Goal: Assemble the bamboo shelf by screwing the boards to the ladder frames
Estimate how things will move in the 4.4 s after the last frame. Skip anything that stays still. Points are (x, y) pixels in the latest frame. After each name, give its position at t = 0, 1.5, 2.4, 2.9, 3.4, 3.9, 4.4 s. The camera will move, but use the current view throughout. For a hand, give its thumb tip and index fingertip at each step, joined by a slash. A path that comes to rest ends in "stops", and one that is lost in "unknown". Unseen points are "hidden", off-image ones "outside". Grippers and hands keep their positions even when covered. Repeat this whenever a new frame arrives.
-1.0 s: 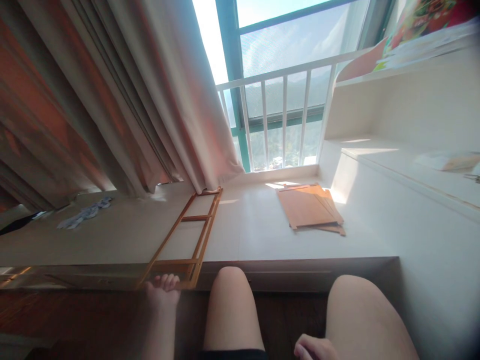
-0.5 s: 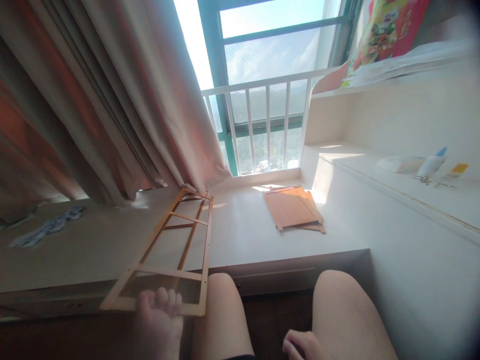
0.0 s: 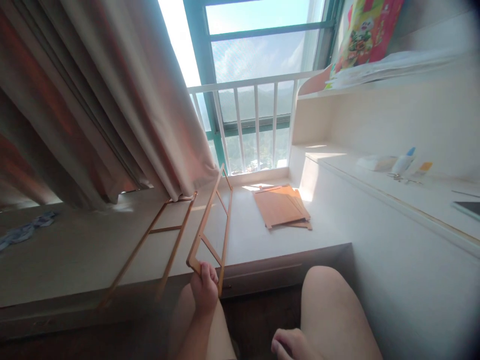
bamboo ladder frame: (214, 222) (231, 218) (230, 218) (230, 217) (228, 213) stops
bamboo shelf board: (279, 207) (279, 202) (284, 196) (285, 207) (270, 240) (267, 240) (270, 233)
left hand: (204, 261)/(209, 282) (230, 259)/(231, 273) (227, 259)/(230, 274) (231, 255)/(231, 267) (228, 254)/(226, 254) (226, 251)/(229, 255) (223, 257)/(225, 272)
right hand: (274, 344)/(275, 359) (282, 223)/(280, 224) (284, 217)/(286, 215) (306, 227)/(305, 225) (303, 244)/(300, 241) (300, 244)/(297, 242) (301, 238)/(297, 236)

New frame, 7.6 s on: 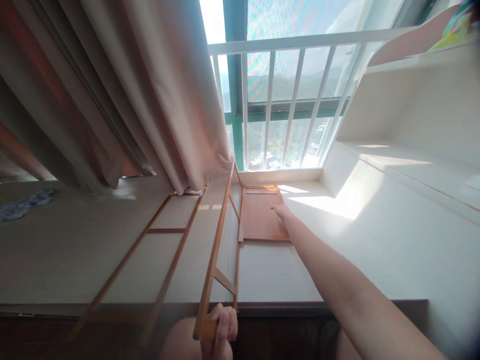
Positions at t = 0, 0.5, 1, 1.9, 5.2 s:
bamboo ladder frame: (227, 240) (205, 244) (195, 247) (198, 255) hidden
bamboo shelf board: hidden (251, 222) (241, 226) (256, 275) (160, 251)
bamboo shelf board: (260, 190) (245, 197) (234, 200) (250, 231) (152, 224)
left hand: (223, 312)/(224, 337) (202, 313)/(206, 339) (194, 311)/(198, 336) (198, 325)/(199, 355) unknown

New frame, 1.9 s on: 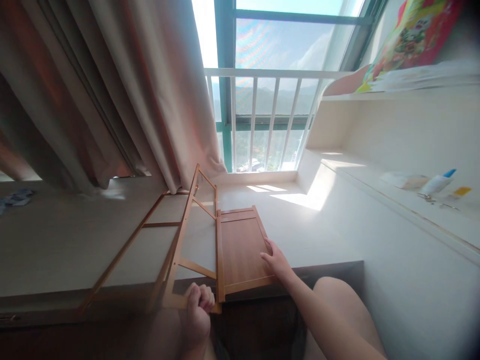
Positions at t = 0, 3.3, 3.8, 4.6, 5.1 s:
bamboo ladder frame: (197, 235) hidden (236, 226) (270, 225) (271, 238)
bamboo shelf board: (243, 253) (159, 239) (157, 239) (163, 238) (163, 238)
bamboo shelf board: (238, 214) (149, 216) (150, 213) (158, 240) (158, 240)
right hand: (264, 251)/(265, 238) (166, 250)/(173, 247) (162, 256)/(156, 276) (296, 242)/(293, 243) (303, 262)/(300, 273)

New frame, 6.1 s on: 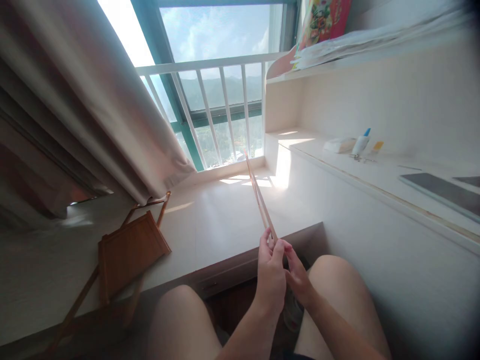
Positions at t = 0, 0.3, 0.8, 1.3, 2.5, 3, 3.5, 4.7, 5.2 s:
bamboo ladder frame: (260, 200) (276, 201) (286, 211) (284, 211) (278, 202) (283, 193) (280, 183) (280, 190) (280, 190)
bamboo shelf board: (131, 255) (131, 255) (131, 255) (135, 250) hidden (226, 227) hidden (251, 257) (240, 241)
right hand: (282, 268)/(278, 246) (292, 252)/(291, 260) (316, 238)/(319, 254) (310, 239)/(315, 255) (291, 236)/(294, 252) (294, 224)/(288, 223) (289, 223)/(287, 221) (286, 237)/(284, 236) (283, 231)/(284, 231)

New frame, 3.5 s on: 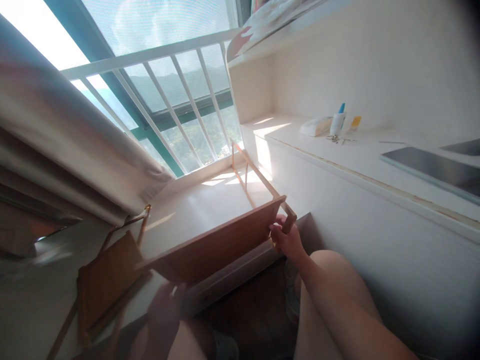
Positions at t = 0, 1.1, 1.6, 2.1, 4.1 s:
bamboo ladder frame: (255, 182) (255, 190) (255, 190) (257, 190) (247, 189)
bamboo shelf board: hidden (207, 279) (199, 262) (183, 280) (199, 252)
right hand: (270, 225)/(268, 222) (267, 244)/(265, 242) (263, 237)/(265, 235) (268, 227)/(262, 225) (246, 233)/(253, 238)

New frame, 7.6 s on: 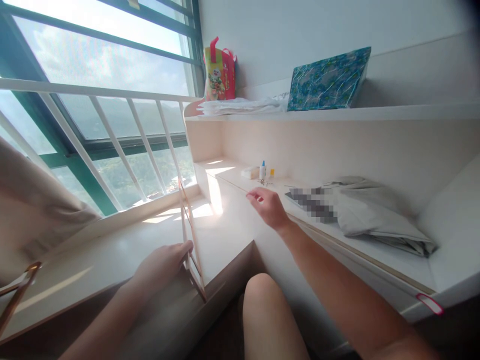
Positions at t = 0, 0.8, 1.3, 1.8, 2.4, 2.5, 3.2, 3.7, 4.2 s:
bamboo shelf board: (94, 315) (91, 320) (89, 319) (84, 322) (89, 318) (86, 319) (102, 305) (105, 301) (104, 301)
small metal screw: hidden hidden (265, 171) (246, 186) (276, 171) (256, 182) (198, 250) stops
left hand: (184, 254)/(185, 258) (181, 255)/(187, 259) (182, 256)/(188, 258) (183, 256)/(187, 259) (183, 255)/(187, 259) (185, 255)/(188, 258) (189, 255)/(191, 248) stops
right hand: (249, 198)/(246, 199) (266, 182)/(265, 183) (266, 175)/(264, 175) (251, 188)/(245, 184) (276, 174)/(274, 173) (257, 188)/(256, 183) (200, 249)/(201, 247) stops

